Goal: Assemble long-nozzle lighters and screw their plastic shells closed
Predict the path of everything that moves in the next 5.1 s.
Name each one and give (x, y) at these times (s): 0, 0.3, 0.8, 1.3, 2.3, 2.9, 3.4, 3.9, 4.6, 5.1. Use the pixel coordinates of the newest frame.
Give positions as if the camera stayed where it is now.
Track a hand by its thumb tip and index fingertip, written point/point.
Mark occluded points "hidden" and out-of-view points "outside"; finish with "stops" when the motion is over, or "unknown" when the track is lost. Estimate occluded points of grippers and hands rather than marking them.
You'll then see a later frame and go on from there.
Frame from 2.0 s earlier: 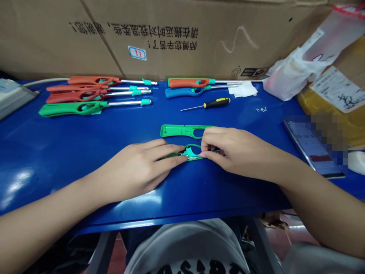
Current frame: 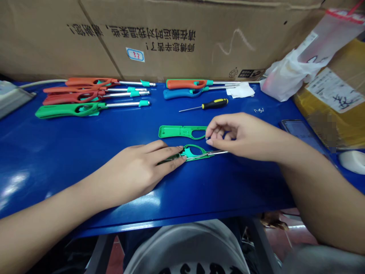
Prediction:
left hand: (166, 168)/(186, 158) (168, 168)/(186, 159) (168, 168)/(186, 159) (168, 167)/(185, 159) (164, 145)/(160, 143) (166, 158)/(163, 156) (163, 162)/(169, 155) (166, 163)/(169, 155) (171, 162)/(178, 155) (174, 161)/(178, 156)
right hand: (208, 144)/(208, 142) (209, 150)/(211, 152) (209, 152)/(209, 155) (205, 154)/(209, 155) (199, 141)/(203, 133) (199, 137)/(202, 128) (198, 160)/(195, 151) (197, 160)/(197, 152) (197, 160)/(194, 151) (196, 161)/(194, 153)

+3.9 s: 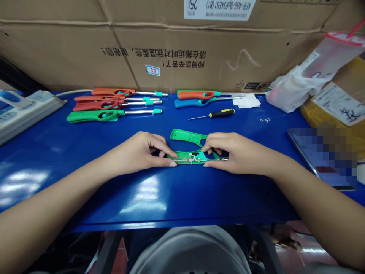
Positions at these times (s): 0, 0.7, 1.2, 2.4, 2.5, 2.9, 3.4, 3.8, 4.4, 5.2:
green plastic shell cover: (193, 138) (193, 138) (193, 138) (193, 138) (193, 138) (194, 138) (194, 132) (193, 141) (194, 157) (192, 156)
left hand: (177, 166)/(180, 159) (182, 165)/(187, 159) (184, 164)/(187, 160) (180, 163)/(183, 165) (180, 163)/(183, 165) (181, 161)/(184, 163) (175, 140)/(176, 121) (180, 138)/(178, 128) (186, 169)/(185, 156) (180, 164)/(186, 155)
right hand: (206, 164)/(205, 157) (205, 164)/(203, 156) (204, 166)/(202, 158) (203, 165)/(201, 159) (202, 160)/(201, 158) (204, 146)/(205, 148) (211, 141)/(218, 141) (214, 143)/(218, 145) (207, 166)/(199, 148) (203, 163)/(199, 154)

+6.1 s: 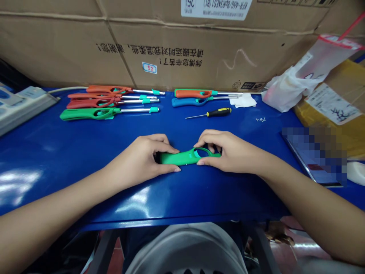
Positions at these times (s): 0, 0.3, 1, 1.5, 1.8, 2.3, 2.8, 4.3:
green plastic shell cover: (188, 157) (188, 156) (189, 152) (189, 153) (188, 152) (187, 152) (186, 141) (191, 138)
green long-nozzle lighter body with inner mechanism: (188, 162) (188, 161) (189, 158) (189, 158) (188, 158) (188, 158) (186, 155) (191, 154)
left hand: (180, 168)/(182, 156) (179, 165)/(181, 154) (183, 163)/(181, 156) (181, 162)/(180, 158) (181, 162)/(180, 153) (182, 162)/(180, 152) (183, 157)/(182, 136) (181, 164)/(191, 159)
right hand: (197, 164)/(196, 153) (200, 164)/(195, 153) (200, 159)/(200, 156) (201, 160)/(201, 159) (204, 157)/(201, 157) (204, 156)/(201, 155) (206, 143)/(203, 143) (221, 150)/(217, 158)

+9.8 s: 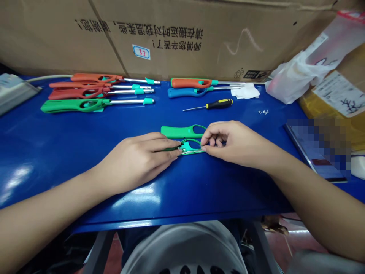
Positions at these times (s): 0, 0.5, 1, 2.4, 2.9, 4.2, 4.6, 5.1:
left hand: (175, 160)/(182, 154) (175, 160)/(183, 154) (163, 150)/(163, 151) (158, 150)/(160, 151) (161, 132)/(160, 133) (168, 135)/(167, 127) stops
right hand: (206, 149)/(204, 149) (207, 144)/(207, 145) (207, 147)/(214, 150) (208, 149)/(216, 151) (210, 135)/(215, 138) (201, 149)/(200, 151) stops

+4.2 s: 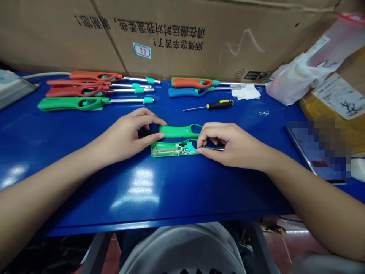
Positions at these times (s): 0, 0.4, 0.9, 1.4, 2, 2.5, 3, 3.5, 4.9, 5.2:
green plastic shell cover: (184, 132) (184, 132) (184, 132) (184, 132) (183, 129) (182, 133) (183, 146) (183, 147) (181, 148) (182, 145)
left hand: (168, 136)/(168, 127) (168, 135)/(167, 126) (168, 136)/(167, 126) (168, 135)/(167, 127) (162, 134)/(162, 126) (159, 143)/(161, 129) (160, 155)/(163, 146) (162, 155)/(164, 147) (156, 156)/(160, 149) (167, 154)/(162, 150)
right hand: (202, 150)/(201, 151) (201, 150)/(201, 152) (203, 149)/(202, 153) (201, 148)/(201, 154) (206, 134)/(208, 131) (211, 138)/(213, 136) (216, 150)/(215, 150) (218, 149)/(217, 152) (213, 153)/(214, 153) (210, 151)/(215, 149)

